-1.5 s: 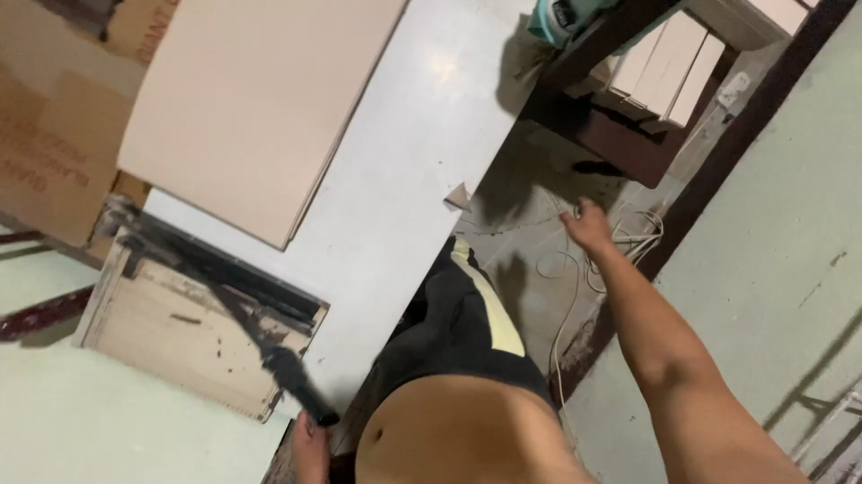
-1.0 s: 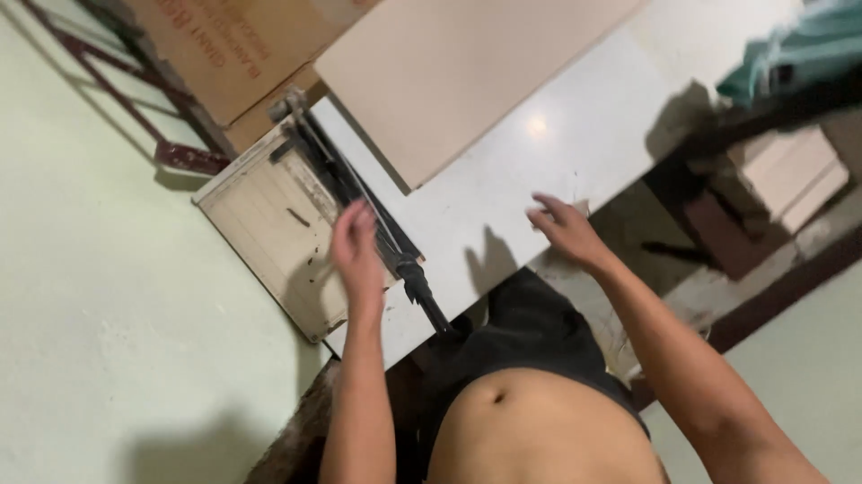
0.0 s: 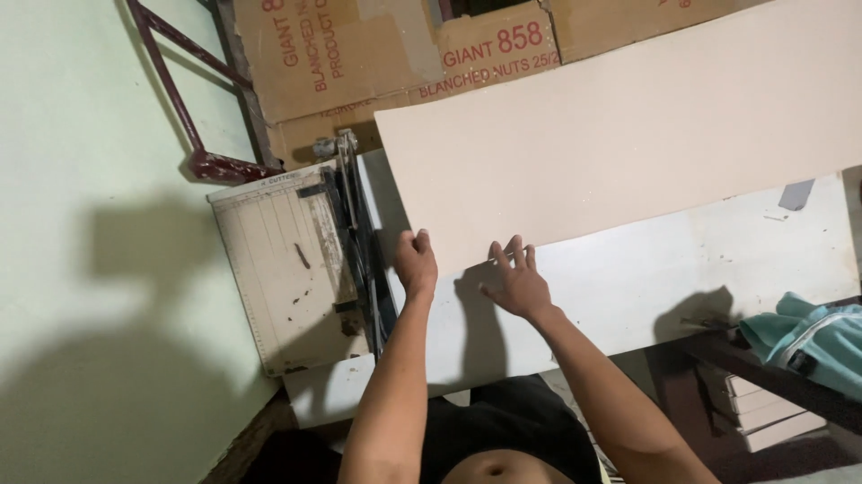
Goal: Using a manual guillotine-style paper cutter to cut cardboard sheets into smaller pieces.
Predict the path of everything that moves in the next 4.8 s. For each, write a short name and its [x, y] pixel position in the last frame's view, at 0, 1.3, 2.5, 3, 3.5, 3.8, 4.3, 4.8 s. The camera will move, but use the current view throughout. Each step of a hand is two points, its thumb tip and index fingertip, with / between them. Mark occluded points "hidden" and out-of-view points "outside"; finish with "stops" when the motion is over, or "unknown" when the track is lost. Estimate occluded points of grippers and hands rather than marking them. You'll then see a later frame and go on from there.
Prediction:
large beige cardboard sheet: [640, 121] [570, 274] [516, 230] [516, 230] [508, 238] [497, 223] [487, 228] [498, 233]
paper cutter blade arm with black handle: [366, 276] [366, 276] [370, 272] [357, 301] stops
narrow beige cardboard strip: hidden hidden hidden [321, 266] [250, 290] stops
left hand: [420, 234]/[421, 244] [319, 413]/[327, 399] [361, 303]/[346, 247] [380, 321]/[373, 342] [326, 324]/[334, 297] [354, 295]/[339, 241] [352, 293]/[339, 238] [355, 301]/[341, 244]
right hand: [481, 293]/[496, 245] [427, 348]/[434, 355] [384, 389]/[391, 347] [423, 316]/[461, 317] [426, 319]/[426, 329] [411, 304]/[410, 318] [405, 304]/[402, 320] [421, 308]/[422, 325]

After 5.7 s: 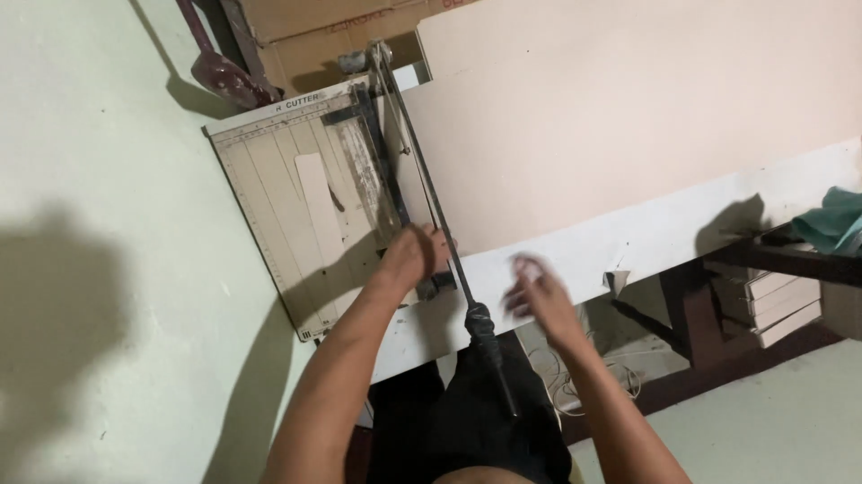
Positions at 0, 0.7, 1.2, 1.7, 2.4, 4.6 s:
large beige cardboard sheet: [646, 128] [651, 157] [639, 136] [607, 126] [643, 111] [642, 125]
narrow beige cardboard strip: [411, 188] [309, 196] stops
narrow beige cardboard strip: hidden hidden hidden hidden [412, 173] [303, 217]
left hand: [442, 264]/[441, 261] [385, 240]/[384, 228] [402, 229]/[395, 202] [421, 245]/[402, 181] [411, 193]/[406, 183] [436, 286]/[419, 286]
right hand: [509, 265]/[517, 260] [549, 260]/[555, 267] [547, 253]/[552, 259] [507, 235]/[503, 253] [491, 340]/[501, 285] [529, 216]/[531, 231]

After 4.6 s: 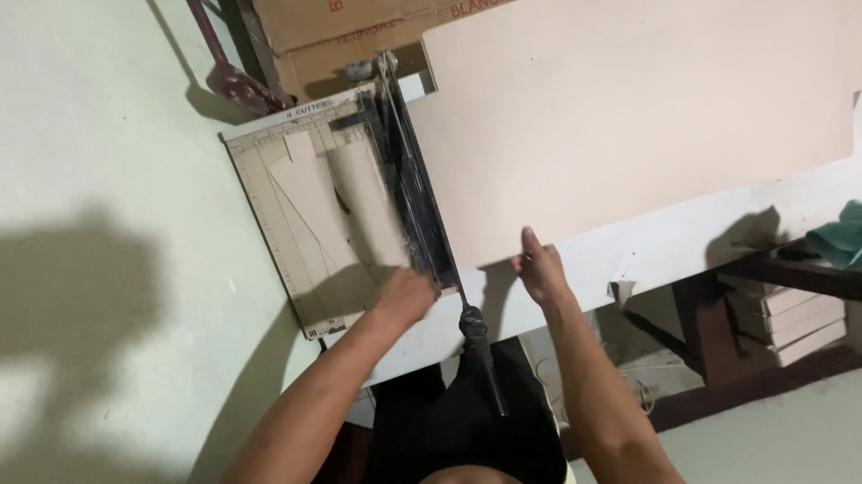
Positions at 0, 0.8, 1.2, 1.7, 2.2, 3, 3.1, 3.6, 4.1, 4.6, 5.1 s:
large beige cardboard sheet: [640, 141] [596, 138] [596, 138] [620, 134] [588, 147] [559, 130] [556, 118] [599, 142] [597, 135] stops
paper cutter blade arm with black handle: [444, 242] [444, 242] [437, 241] [441, 226] [441, 226] [441, 226] [441, 226] [441, 226] [441, 226] [436, 223] [441, 228]
narrow beige cardboard strip: [374, 208] [331, 225] [331, 225] [331, 225] hidden hidden hidden hidden hidden hidden hidden
narrow beige cardboard strip: hidden hidden [412, 189] [354, 203] [340, 215] stops
left hand: [436, 294]/[421, 294] [424, 250]/[403, 184] [429, 259]/[416, 205] [408, 274]/[404, 272] [417, 227]/[403, 184] [392, 326]/[379, 301] [390, 329]/[376, 302] [393, 283]/[381, 260] [431, 242]/[410, 186] [424, 248]/[403, 184] [426, 256]/[451, 232]
right hand: [529, 228]/[532, 243] [464, 308]/[475, 265] [459, 358]/[483, 303] [540, 227]/[547, 238] [505, 245]/[500, 265] [366, 43]/[360, 58] [361, 51]/[355, 46] [541, 230]/[551, 240] [532, 230]/[534, 234] [445, 347]/[474, 285] [500, 307]/[501, 277]

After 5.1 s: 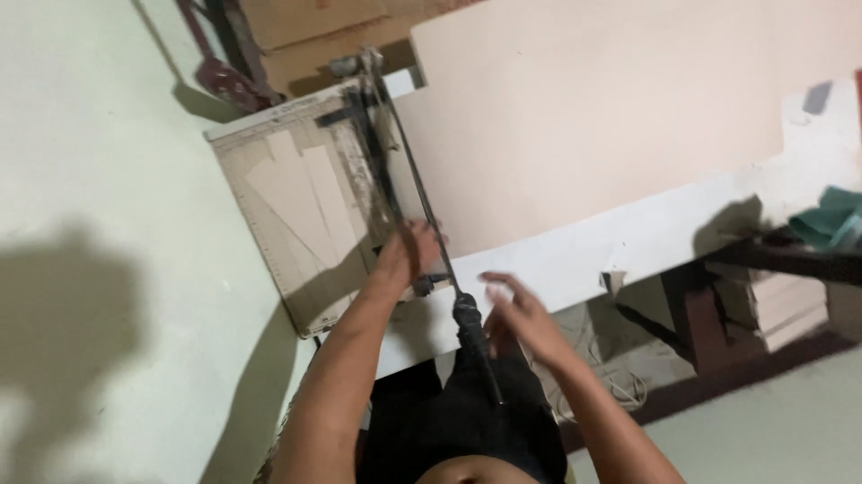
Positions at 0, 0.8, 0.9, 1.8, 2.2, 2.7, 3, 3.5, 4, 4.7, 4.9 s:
large beige cardboard sheet: [593, 128] [573, 129] [566, 127] [583, 122] [582, 158] [570, 128] [570, 128] [570, 128] [566, 146] [541, 130] [541, 130]
paper cutter blade arm with black handle: [434, 229] [434, 229] [434, 229] [434, 229] [434, 229] [434, 229] [423, 209] [434, 229] [434, 229] [426, 211] [435, 220]
narrow beige cardboard strip: [404, 186] [325, 202] [325, 202] [325, 202] hidden hidden hidden hidden hidden hidden hidden
narrow beige cardboard strip: hidden hidden hidden [400, 176] [326, 200] [326, 200] [326, 200] [326, 200] hidden hidden hidden
narrow beige cardboard strip: hidden hidden hidden hidden hidden hidden hidden [399, 176] [326, 198] stops
left hand: [419, 252]/[443, 228] [420, 240]/[398, 179] [416, 243]/[395, 182] [412, 233]/[414, 240] [380, 263]/[380, 241] [410, 239]/[390, 179] [413, 239]/[394, 176] [418, 260]/[423, 247] [408, 234]/[401, 206] [415, 243]/[396, 179] [405, 245]/[421, 191]
right hand: [494, 299]/[494, 270] [496, 233]/[491, 247] [488, 232]/[487, 254] [510, 249]/[506, 251] [513, 251]/[518, 261] [479, 251]/[482, 254] [457, 330]/[465, 285] [512, 251]/[514, 250] [499, 241]/[497, 255] [455, 319]/[463, 280] [455, 341]/[483, 283]

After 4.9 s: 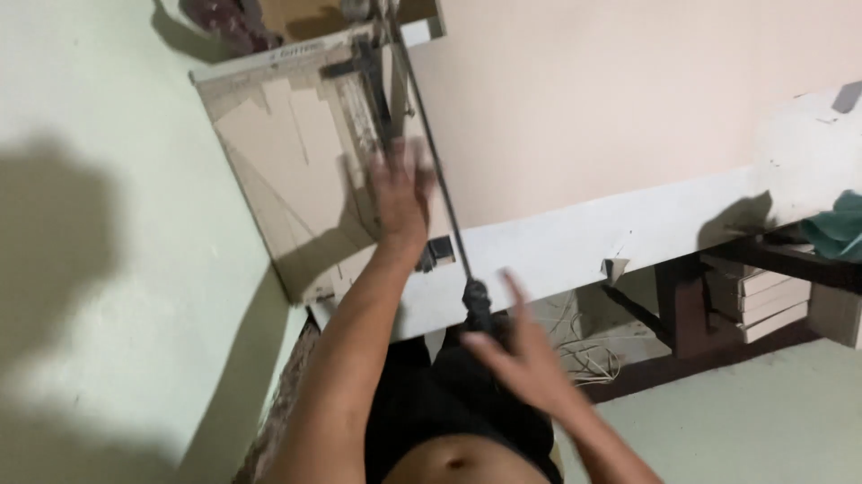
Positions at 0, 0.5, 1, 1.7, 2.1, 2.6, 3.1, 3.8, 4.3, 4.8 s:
large beige cardboard sheet: [586, 108] [599, 123] [571, 107] [577, 109] [577, 109] [594, 115] [563, 106] [569, 105] [569, 105] [567, 132]
paper cutter blade arm with black handle: [447, 202] [447, 202] [447, 202] [446, 201] [453, 203] [453, 203] [453, 203] [437, 170] [457, 201] [457, 201]
narrow beige cardboard strip: [418, 141] [345, 174] [328, 163] [324, 167] [324, 167] hidden hidden hidden hidden hidden
narrow beige cardboard strip: hidden hidden hidden hidden [420, 148] [332, 164] [325, 160] [325, 160] [325, 160] hidden
narrow beige cardboard strip: hidden hidden hidden hidden hidden hidden hidden [413, 134] [403, 168] [332, 170]
left hand: [413, 224]/[434, 166] [402, 255]/[397, 260] [348, 186]/[306, 152] [426, 216]/[401, 140] [431, 214]/[425, 160] [394, 260]/[392, 252] [441, 217]/[417, 153] [435, 220]/[410, 149] [426, 261]/[427, 265] [433, 212]/[419, 167]
right hand: [468, 335]/[498, 273] [552, 220]/[555, 232] [517, 217]/[510, 224] [451, 326]/[481, 262] [474, 332]/[496, 272] [537, 207]/[537, 216] [505, 216]/[498, 225] [470, 306]/[480, 263] [546, 203]/[545, 211] [529, 222]/[522, 235]

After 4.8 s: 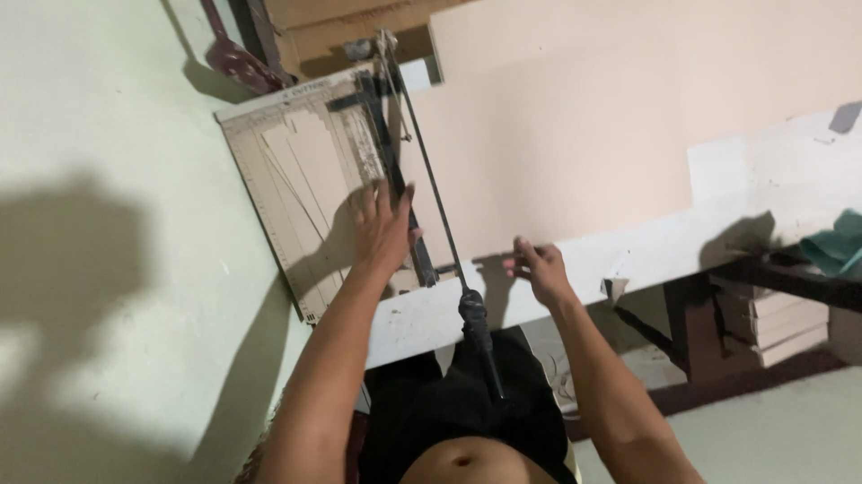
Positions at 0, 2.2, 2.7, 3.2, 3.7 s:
large beige cardboard sheet: [552, 155] [709, 225] [576, 147] [561, 181] [541, 159]
left hand: [422, 229]/[409, 188] [359, 231]/[320, 208] [370, 273]/[329, 244] [394, 296]/[379, 269] [414, 250]/[404, 220]
right hand: [517, 239]/[512, 252] [808, 14]/outside [562, 238]/[573, 232] [516, 262]/[522, 276] [496, 252]/[492, 264]

